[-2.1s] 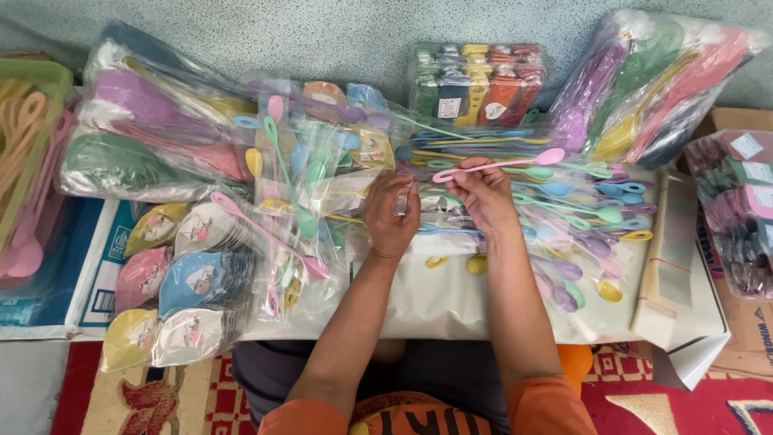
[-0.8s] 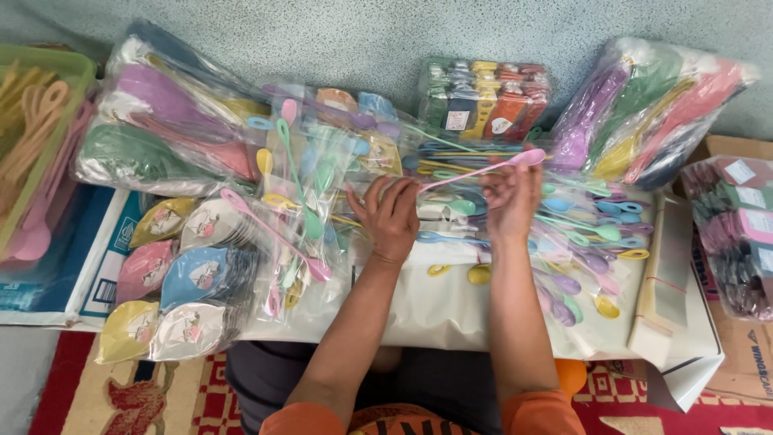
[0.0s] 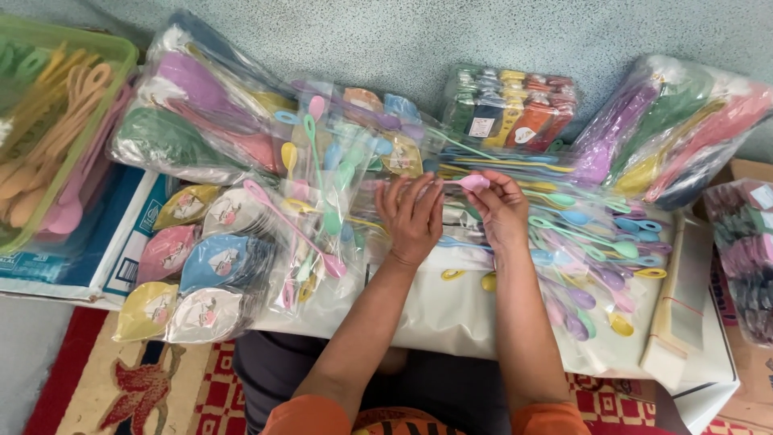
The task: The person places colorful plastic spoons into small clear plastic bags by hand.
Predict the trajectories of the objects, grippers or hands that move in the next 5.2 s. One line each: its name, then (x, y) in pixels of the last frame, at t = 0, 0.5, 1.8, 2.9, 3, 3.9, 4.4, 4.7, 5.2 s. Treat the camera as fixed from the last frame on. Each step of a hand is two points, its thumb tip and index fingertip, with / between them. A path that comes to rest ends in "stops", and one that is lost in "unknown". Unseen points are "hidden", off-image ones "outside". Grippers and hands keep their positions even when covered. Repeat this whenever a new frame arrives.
pink long-handled plastic spoon: (444, 184) (458, 182) (481, 195) (384, 186) (396, 186) (406, 176) (398, 171) (394, 172) (377, 175)
narrow clear plastic bag: hidden hidden (417, 196) (387, 188) (393, 187) (408, 176) (401, 172) (397, 172) (386, 177)
left hand: (443, 197)/(442, 182) (414, 191)/(422, 167) (457, 203)/(444, 190) (451, 189)/(450, 190) (454, 192)/(451, 193) (442, 184)/(446, 196) (456, 191)/(452, 203) (457, 192)/(455, 204) (447, 183)/(452, 201)
right hand: (477, 186)/(485, 174) (499, 183)/(506, 172) (464, 197)/(463, 188) (462, 194)/(465, 177) (464, 195)/(468, 172) (473, 195)/(478, 175) (462, 201)/(468, 179) (459, 198)/(467, 179) (492, 181)/(462, 171)

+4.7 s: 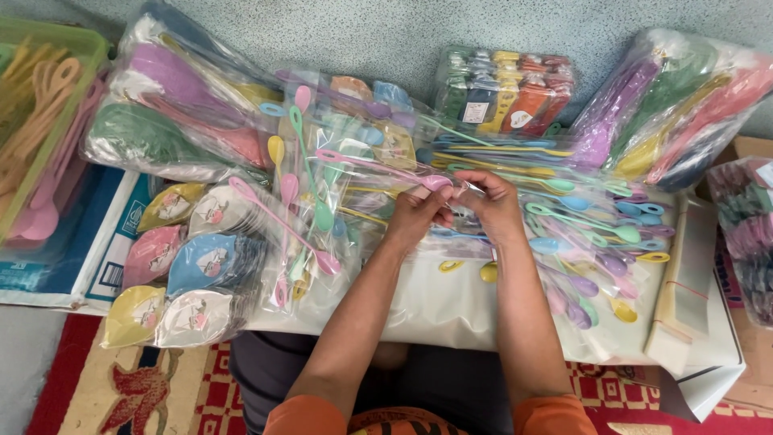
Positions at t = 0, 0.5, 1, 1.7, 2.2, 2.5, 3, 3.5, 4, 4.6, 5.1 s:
pink long-handled plastic spoon: (384, 170) (367, 175) (496, 122) (501, 150) stops
narrow clear plastic bag: (386, 170) (375, 177) (501, 126) (508, 149) stops
yellow spoon in clear sleeve: hidden hidden hidden hidden (373, 221) (388, 213) (429, 183) (466, 175) (487, 172) (491, 168) (491, 168)
blue long-handled plastic spoon: (490, 238) (490, 238) (490, 238) (490, 238) (490, 238) (490, 238) (490, 238) (490, 238) (498, 239) (480, 202) (462, 167)
left hand: (449, 188)/(448, 200) (439, 179)/(445, 198) (434, 185)/(431, 166) (417, 181)/(427, 163) (404, 176)/(416, 164) (443, 197)/(427, 174) (422, 188)/(438, 173) (433, 182)/(439, 175) (465, 237)/(459, 223) (435, 190)/(441, 187) (423, 188)/(432, 177)
right hand: (452, 194)/(460, 174) (484, 176)/(454, 167) (556, 160)/(573, 154) (481, 182)/(493, 157) (433, 247)/(433, 225) (444, 208)/(442, 199) (513, 163)/(517, 160) (481, 180)/(478, 175) (504, 186)/(512, 156) (447, 246)/(441, 230) (445, 236)/(443, 229)

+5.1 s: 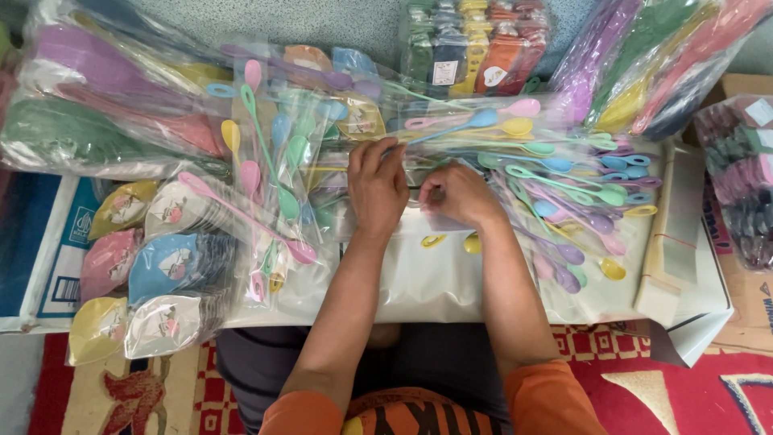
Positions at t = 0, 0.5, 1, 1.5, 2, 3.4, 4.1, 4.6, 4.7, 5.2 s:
blue long-handled plastic spoon: (435, 134) (431, 139) (443, 138) (437, 140) (444, 133) (441, 141) (451, 147) (441, 163) (440, 162) (443, 157)
narrow clear plastic bag: (441, 133) (437, 137) (448, 135) (443, 137) (449, 131) (447, 138) (457, 141) (450, 152) stops
left hand: (397, 160)/(405, 148) (400, 160)/(379, 133) (422, 166)/(419, 168) (346, 153)/(360, 150) (400, 157)/(412, 160) (345, 147)/(363, 147) (438, 209)/(440, 213) (405, 182)/(420, 173) (426, 192)/(433, 186) (447, 219)/(463, 185)
right hand: (425, 209)/(423, 202) (440, 183)/(440, 164) (430, 188)/(430, 167) (436, 165)/(436, 142) (450, 146)/(450, 140) (473, 160)/(459, 148) (477, 130)/(489, 128) (458, 137)/(464, 131) (468, 132)/(475, 129) (489, 118)/(485, 130)

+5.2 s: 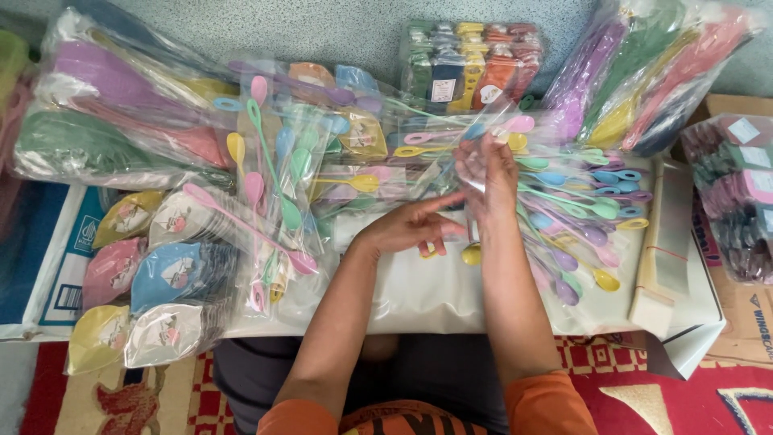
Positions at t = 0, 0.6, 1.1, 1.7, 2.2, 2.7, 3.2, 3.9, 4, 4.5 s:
blue long-handled plastic spoon: (444, 169) (442, 175) (428, 174) (422, 175) (422, 176) (419, 178) (403, 180) (463, 140) (455, 128) (454, 137)
narrow clear plastic bag: (453, 160) (451, 163) (435, 166) (428, 168) (428, 169) (425, 171) (413, 170) (471, 137) (466, 129) (464, 135)
left hand: (449, 229)/(464, 197) (389, 175)/(372, 127) (437, 178)/(425, 151) (406, 174)/(410, 164) (412, 173)/(410, 172) (412, 172)/(415, 175) (400, 170)/(404, 177) (397, 169)/(394, 175) (399, 170)/(398, 174) (398, 168)/(398, 167)
right hand: (489, 132)/(484, 144) (451, 150)/(456, 144) (432, 167)/(434, 164) (443, 160)/(441, 148) (429, 174)/(427, 159) (440, 164)/(433, 154) (430, 178)/(447, 142) (484, 148)/(492, 134) (493, 142)/(505, 128) (430, 181)/(426, 168)

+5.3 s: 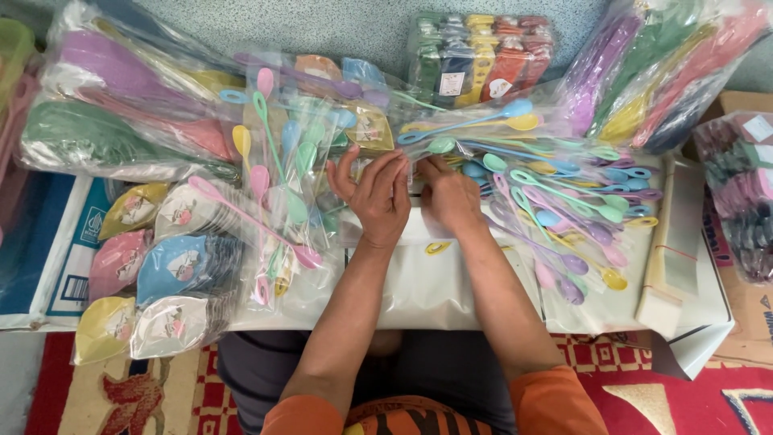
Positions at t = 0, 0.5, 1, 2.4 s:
right hand: (427, 185)/(417, 167) (419, 194)/(418, 180) (415, 184)/(418, 172) (490, 182)/(507, 112)

